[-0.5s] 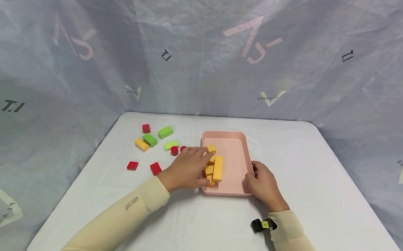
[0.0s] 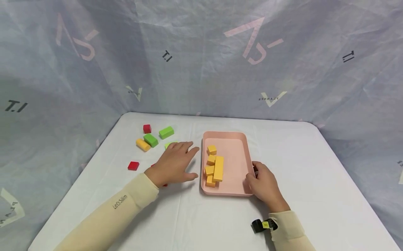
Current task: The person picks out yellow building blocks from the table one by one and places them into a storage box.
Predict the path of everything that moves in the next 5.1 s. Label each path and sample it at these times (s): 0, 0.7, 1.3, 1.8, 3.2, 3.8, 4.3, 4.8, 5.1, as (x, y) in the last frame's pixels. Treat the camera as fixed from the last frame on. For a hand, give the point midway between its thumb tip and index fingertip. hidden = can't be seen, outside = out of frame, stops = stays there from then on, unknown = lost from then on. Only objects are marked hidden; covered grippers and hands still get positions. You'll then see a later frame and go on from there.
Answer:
yellow rectangular building block: (143, 145) (143, 145) (143, 145) (143, 145) (144, 146) (147, 145) (160, 147) (170, 150) (178, 152)
left hand: (198, 162) (173, 152) (153, 149) (147, 147) (144, 143) (150, 144) (162, 145) (171, 148) (177, 151)

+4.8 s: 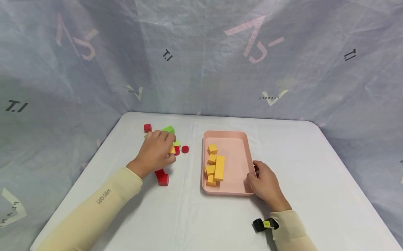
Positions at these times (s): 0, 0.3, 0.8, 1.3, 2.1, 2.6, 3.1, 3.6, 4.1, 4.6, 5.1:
yellow rectangular building block: (171, 149) (179, 151) (195, 159) (208, 168) (212, 167) (209, 167) (200, 175) (191, 182) (182, 189) (196, 171) (221, 170)
left hand: (171, 148) (178, 150) (194, 159) (209, 167) (216, 166) (213, 165) (210, 164) (194, 190) (186, 191) (199, 171) (224, 170)

